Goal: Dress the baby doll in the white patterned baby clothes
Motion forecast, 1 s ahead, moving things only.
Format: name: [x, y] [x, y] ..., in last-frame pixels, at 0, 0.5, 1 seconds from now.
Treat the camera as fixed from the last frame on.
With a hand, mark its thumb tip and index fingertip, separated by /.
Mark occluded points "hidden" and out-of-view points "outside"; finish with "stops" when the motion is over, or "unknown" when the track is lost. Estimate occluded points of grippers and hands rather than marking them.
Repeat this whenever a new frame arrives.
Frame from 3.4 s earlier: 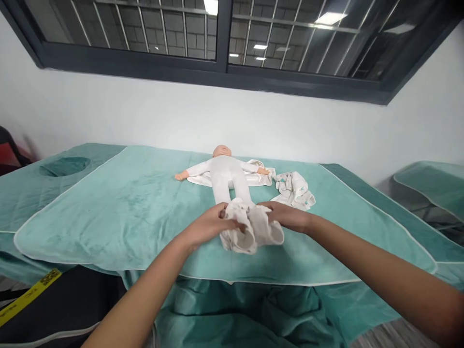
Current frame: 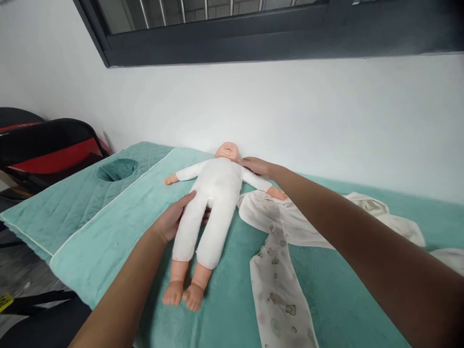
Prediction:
baby doll: [218, 189] [223, 198] [223, 198]
white baby pants with pale green print: [279, 295] outside outside
cream white baby top: [297, 222] [336, 240] hidden
left hand: [198, 192]/[199, 196] [286, 344]/[306, 335] outside
right hand: [240, 161]/[241, 167] [314, 225]/[319, 227] outside

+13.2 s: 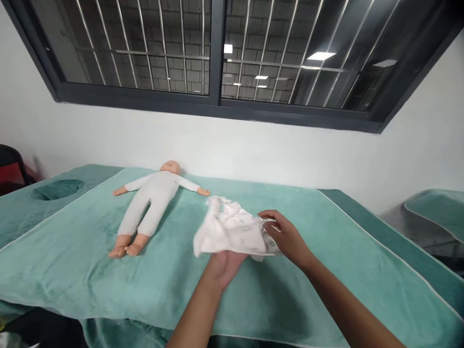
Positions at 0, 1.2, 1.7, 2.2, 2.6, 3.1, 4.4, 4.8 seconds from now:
white baby shirt with teal print: [231, 232] hidden [214, 244] [213, 253] [225, 251] [236, 260] [235, 257] [226, 223]
white baby pants with teal print: [268, 240] [259, 214] [325, 253] stops
right hand: [265, 227]/[259, 218] [263, 227]/[259, 217] [276, 241]/[277, 228] [226, 238]/[218, 230] [284, 232]/[279, 214] [263, 218]/[255, 215] [290, 224]/[285, 218] [256, 198]/[256, 197]

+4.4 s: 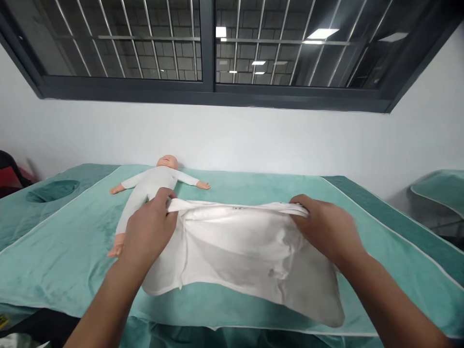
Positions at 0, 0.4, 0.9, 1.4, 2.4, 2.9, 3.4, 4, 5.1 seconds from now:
white baby shirt with teal print: [239, 251] [228, 215] [226, 215] [225, 212] [225, 211] [225, 212] [224, 212] stops
left hand: [169, 209]/[173, 202] [188, 185]/[187, 183] [212, 199]/[212, 196] [215, 195]/[212, 187] [217, 193]/[214, 186] [221, 197]/[214, 188] [220, 196]/[215, 189] [213, 198]/[213, 202] [192, 199]/[190, 201]
right hand: [297, 213]/[290, 208] [258, 188]/[258, 188] [233, 199]/[237, 195] [234, 195]/[238, 188] [228, 197]/[231, 187] [226, 196]/[231, 187] [227, 196]/[232, 189] [213, 198]/[210, 194] [207, 196]/[207, 190]

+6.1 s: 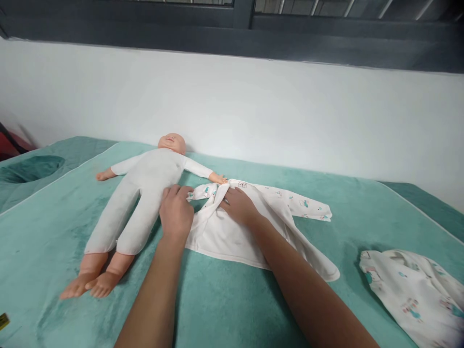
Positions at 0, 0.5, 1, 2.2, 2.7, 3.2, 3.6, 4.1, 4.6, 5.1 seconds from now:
baby doll: [154, 172] [154, 172] [154, 172] [154, 172] [154, 172] [154, 172] [154, 172] [158, 175] [147, 167] [243, 199]
white baby shirt with teal print: [243, 227] [245, 231] [253, 230] [246, 224] [251, 229] [244, 230] stops
left hand: [181, 201]/[193, 192] [209, 215]/[224, 211] [237, 271]/[248, 252] [223, 264]/[229, 262] [224, 264]/[229, 261] [226, 270]/[236, 261] [139, 201]/[137, 187] [134, 177]/[148, 190] [113, 171]/[136, 174] [221, 222]/[227, 207]
right hand: [219, 200]/[217, 197] [251, 201]/[257, 190] [277, 287]/[269, 249] [332, 201]/[325, 197] [313, 206]/[306, 191] [311, 206]/[309, 199] [228, 183]/[228, 172] [161, 148]/[173, 151] [157, 135]/[154, 141] [247, 151]/[239, 153]

